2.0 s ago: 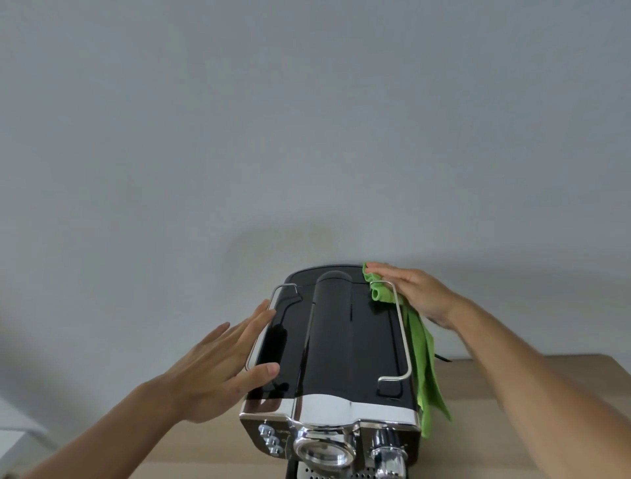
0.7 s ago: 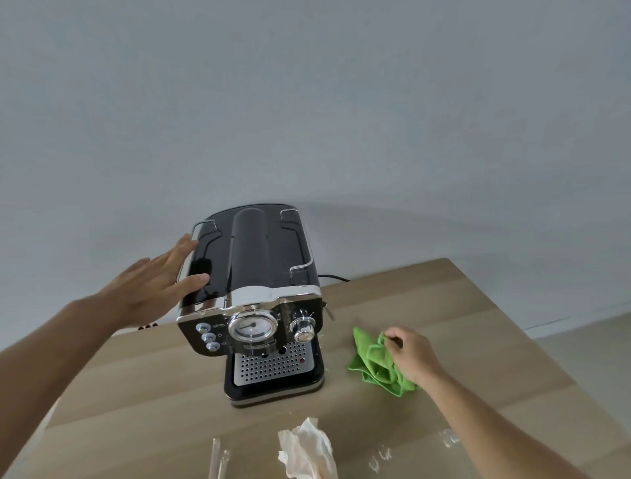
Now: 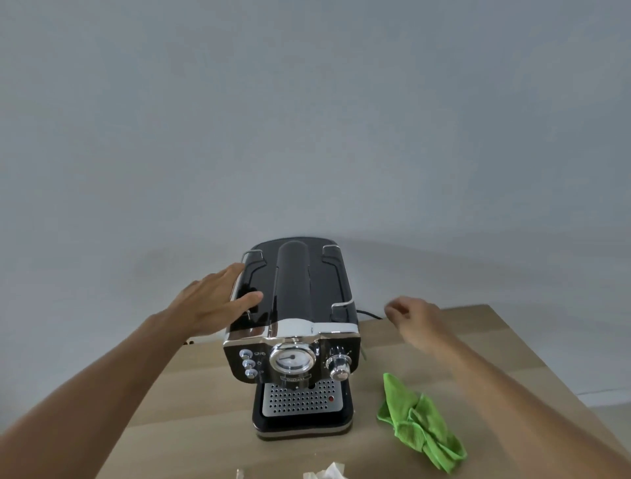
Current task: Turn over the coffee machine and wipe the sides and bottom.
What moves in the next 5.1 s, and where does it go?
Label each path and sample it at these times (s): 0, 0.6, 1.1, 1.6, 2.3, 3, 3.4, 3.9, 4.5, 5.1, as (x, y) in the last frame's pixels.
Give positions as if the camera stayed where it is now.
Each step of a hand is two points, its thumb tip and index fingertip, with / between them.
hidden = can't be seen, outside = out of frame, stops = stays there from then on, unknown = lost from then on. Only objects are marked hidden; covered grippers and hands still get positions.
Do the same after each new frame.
green cloth: (419, 423) (419, 423) (419, 423) (419, 423) (419, 423) (419, 423) (419, 423) (419, 423) (419, 423) (402, 404)
black and chrome coffee machine: (295, 334) (290, 333) (280, 334) (302, 312) (316, 314) (303, 319) (296, 322) (309, 320) stops
left hand: (261, 292)/(247, 266) (230, 271)/(236, 278) (249, 250)/(255, 260) (282, 238)/(288, 247) (250, 284)/(265, 299) (270, 303)/(294, 306) (234, 304)/(254, 307) (236, 296)/(252, 298) (329, 268)/(320, 253) (343, 279)/(342, 271)
right hand: (388, 308)/(385, 316) (345, 274)/(339, 285) (309, 304)/(302, 303) (280, 307)/(279, 305) (337, 227)/(335, 237) (293, 236)/(303, 248) (305, 241)/(310, 253) (332, 248)/(331, 260) (400, 284)/(397, 295) (399, 443)/(404, 424)

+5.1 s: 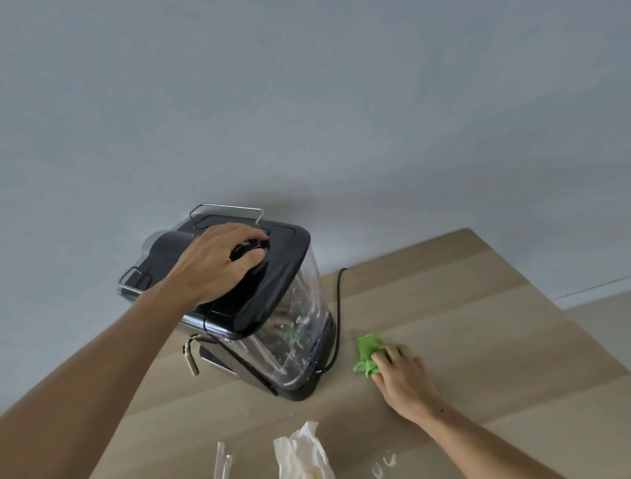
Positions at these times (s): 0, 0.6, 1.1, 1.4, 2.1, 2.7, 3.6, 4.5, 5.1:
green cloth: (371, 355) (312, 298) (307, 267) (309, 278) (327, 294) (323, 298) (324, 326) (301, 287) (311, 348)
right hand: (372, 391)/(378, 372) (327, 277)/(311, 272) (322, 242)/(299, 247) (323, 250)/(303, 260) (322, 264)/(307, 286) (326, 272)/(309, 294) (335, 309)/(325, 300) (308, 286)/(316, 264) (328, 327)/(331, 315)

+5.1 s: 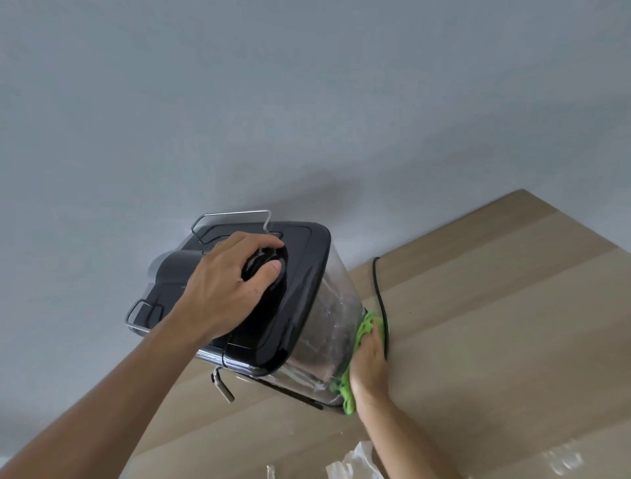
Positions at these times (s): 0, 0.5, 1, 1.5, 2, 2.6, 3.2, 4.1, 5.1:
green cloth: (353, 360) (322, 319) (318, 306) (346, 336) (356, 356) (355, 289) (345, 285) (322, 309) (351, 354)
black and chrome coffee machine: (252, 314) (252, 314) (252, 314) (252, 314) (251, 312) (261, 292) stops
left hand: (275, 261)/(282, 242) (275, 259)/(284, 242) (274, 259)/(283, 242) (275, 259)/(283, 243) (269, 276)/(283, 232) (302, 219)/(292, 187) (293, 233)/(296, 213) stops
right hand: (369, 331)/(370, 314) (324, 321)/(336, 282) (323, 313)/(330, 272) (356, 321)/(361, 301) (370, 315)/(360, 306) (354, 250)/(338, 239) (352, 259)/(336, 234) (309, 320)/(349, 279) (344, 352)/(380, 319)

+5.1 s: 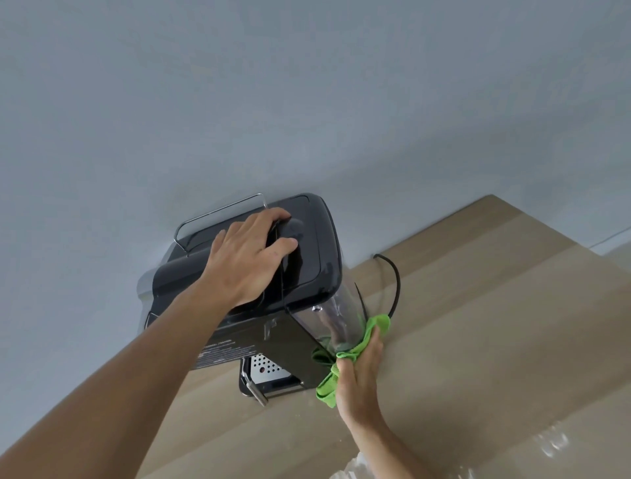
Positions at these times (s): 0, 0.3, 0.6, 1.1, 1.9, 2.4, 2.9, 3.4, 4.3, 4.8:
green cloth: (348, 359) (352, 360) (335, 363) (318, 378) (243, 237) (225, 230) (301, 208) (268, 255) (488, 349) (454, 432)
left hand: (291, 235)/(291, 215) (290, 235)/(291, 215) (289, 235)/(290, 214) (290, 235)/(290, 213) (221, 246)/(223, 218) (229, 252)/(228, 228) (231, 248)/(227, 222) (230, 248)/(227, 225) (232, 251)/(229, 228) (221, 239)/(220, 217)
right hand: (342, 356)/(374, 322) (355, 356)/(376, 323) (338, 360)/(375, 344) (330, 364)/(345, 352) (293, 255)/(282, 230) (266, 239)/(242, 221) (287, 192)/(277, 197) (282, 288)/(278, 257) (449, 321)/(445, 309) (350, 231)/(352, 246)

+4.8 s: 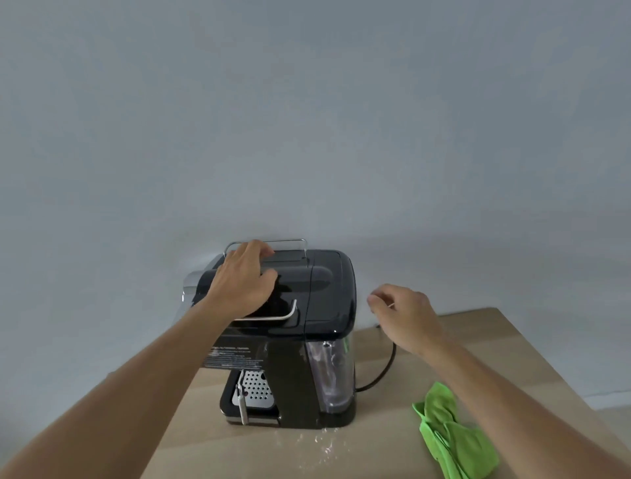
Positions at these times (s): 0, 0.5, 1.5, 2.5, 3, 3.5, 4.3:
black and chrome coffee machine: (276, 336) (273, 325) (274, 355) (301, 356) stops
left hand: (268, 267)/(272, 250) (262, 237)/(273, 236) (223, 262)/(224, 272) (215, 298)/(218, 324) (210, 296)/(211, 319) (213, 287)/(210, 312) (214, 288)/(214, 313)
right hand: (371, 296)/(368, 309) (268, 315)/(251, 328) (324, 284)/(313, 307) (342, 260)/(338, 280) (338, 260)/(331, 279) (340, 260)/(341, 261) (344, 261)/(341, 265)

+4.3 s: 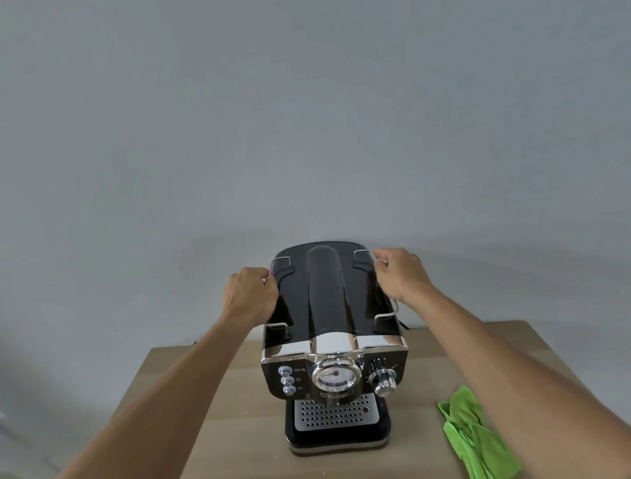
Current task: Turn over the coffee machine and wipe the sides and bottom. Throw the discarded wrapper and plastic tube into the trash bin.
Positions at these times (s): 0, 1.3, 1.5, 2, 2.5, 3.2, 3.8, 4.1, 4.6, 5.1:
left hand: (265, 275)/(267, 296) (260, 320)/(251, 296) (242, 399)/(233, 370) outside outside outside outside outside outside outside
right hand: (385, 259)/(380, 264) (405, 328)/(415, 302) (397, 404)/(409, 374) outside outside outside outside outside outside outside

